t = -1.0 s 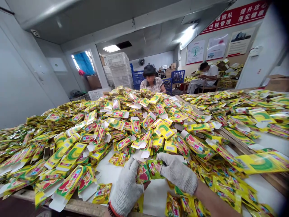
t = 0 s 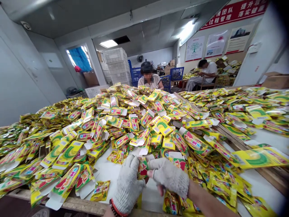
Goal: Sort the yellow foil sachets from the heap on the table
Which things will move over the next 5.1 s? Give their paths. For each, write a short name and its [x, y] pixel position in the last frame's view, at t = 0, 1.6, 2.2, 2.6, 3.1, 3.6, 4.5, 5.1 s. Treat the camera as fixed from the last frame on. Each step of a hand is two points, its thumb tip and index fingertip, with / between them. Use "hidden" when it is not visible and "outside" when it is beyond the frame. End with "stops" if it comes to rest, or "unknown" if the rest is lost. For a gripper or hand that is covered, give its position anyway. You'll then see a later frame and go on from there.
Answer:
bunch of yellow foil sachets: hidden [148, 173] [144, 169] [147, 170] [162, 147] [171, 141] [155, 172] [154, 168]
yellow watermelon-print carton: [122, 140] [122, 140] [122, 140] [122, 140] [147, 157] [191, 185] [146, 181] [149, 179]
left hand: [138, 179]/[142, 162] [128, 163]/[127, 163] [141, 168]/[137, 169] [139, 158]/[136, 160] unknown
right hand: [147, 173]/[150, 177] [151, 185]/[146, 169] [148, 165]/[149, 163] [147, 168]/[142, 162] [160, 144]/[159, 144] [172, 134]/[169, 133] [155, 169]/[153, 169] [153, 165]/[152, 164]

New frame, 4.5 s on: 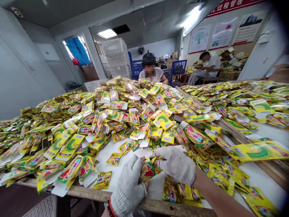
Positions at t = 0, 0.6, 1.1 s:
right hand: [155, 161]/[153, 161] [153, 157]/[152, 155] [153, 174]/[150, 179]

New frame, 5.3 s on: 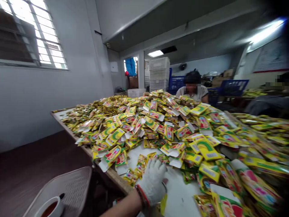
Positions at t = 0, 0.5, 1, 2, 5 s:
bunch of yellow foil sachets: hidden hidden [176, 181] [186, 173] [189, 177]
left hand: [171, 183]/[169, 170] [173, 173]/[172, 163] [159, 162]/[162, 164] [157, 168]/[154, 168] [168, 183]/[171, 167]

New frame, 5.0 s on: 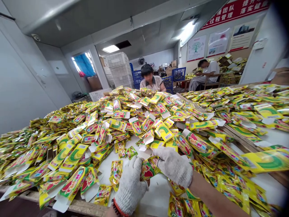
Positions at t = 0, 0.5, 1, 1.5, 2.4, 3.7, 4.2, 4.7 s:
yellow watermelon-print carton: [146, 171] [146, 166] [143, 165] hidden hidden hidden hidden hidden
bunch of green and yellow sachets: hidden hidden hidden hidden [145, 169] hidden [156, 158] hidden
left hand: [141, 179]/[141, 161] [141, 175]/[143, 159] [149, 163]/[144, 166] unknown
right hand: [155, 158]/[152, 158] [153, 160]/[150, 160] [149, 164]/[149, 165] [175, 134]/[171, 138] [148, 169]/[148, 162] unknown

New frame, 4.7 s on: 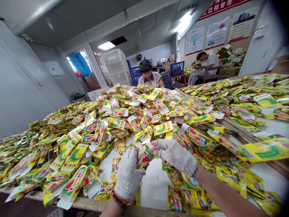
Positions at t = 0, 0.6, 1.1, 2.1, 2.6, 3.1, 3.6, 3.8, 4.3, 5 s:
bunch of green and yellow sachets: hidden [155, 150] [153, 152] [147, 156] [146, 156] [150, 152] [154, 148] [155, 146] [155, 154] [148, 155]
yellow watermelon-print carton: [143, 134] [143, 134] [143, 134] [143, 134] [143, 134] [142, 135] [144, 159] [145, 164] [150, 165] [145, 164]
left hand: [138, 166]/[140, 154] [133, 145]/[132, 140] [135, 160]/[135, 155] [138, 154]/[135, 159] [147, 158]/[140, 153] [137, 140]/[138, 135] [145, 166]/[140, 149] [145, 168]/[143, 150] [150, 173]/[149, 153] [147, 167]/[145, 151]

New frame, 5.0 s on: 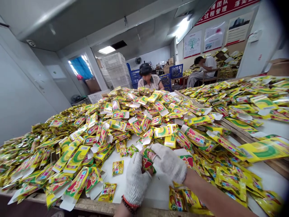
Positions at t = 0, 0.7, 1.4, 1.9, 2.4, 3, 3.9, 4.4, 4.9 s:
green foil sachet: [149, 170] [149, 170] [149, 170] [149, 161] [155, 152] [170, 133] [149, 162] [155, 153] [156, 157]
yellow foil sachet: [118, 168] [118, 168] [119, 166] [137, 162] [149, 154] hidden hidden hidden hidden
yellow watermelon-print carton: hidden hidden hidden hidden hidden [159, 147] [137, 176] [147, 169] [147, 166]
left hand: [149, 167]/[146, 152] [152, 167]/[148, 157] [118, 167]/[120, 161] [137, 160]/[132, 162] [147, 151]/[145, 154] [148, 139]/[149, 133] [136, 148]/[143, 152] [153, 172]/[141, 146] [144, 174]/[145, 156]
right hand: [151, 152]/[150, 153] [154, 166]/[154, 169] [161, 144]/[156, 145] [150, 160]/[151, 160] [154, 150]/[154, 149] [167, 130]/[167, 129] [145, 161]/[146, 160] [153, 150]/[155, 150] [154, 155]/[154, 153]

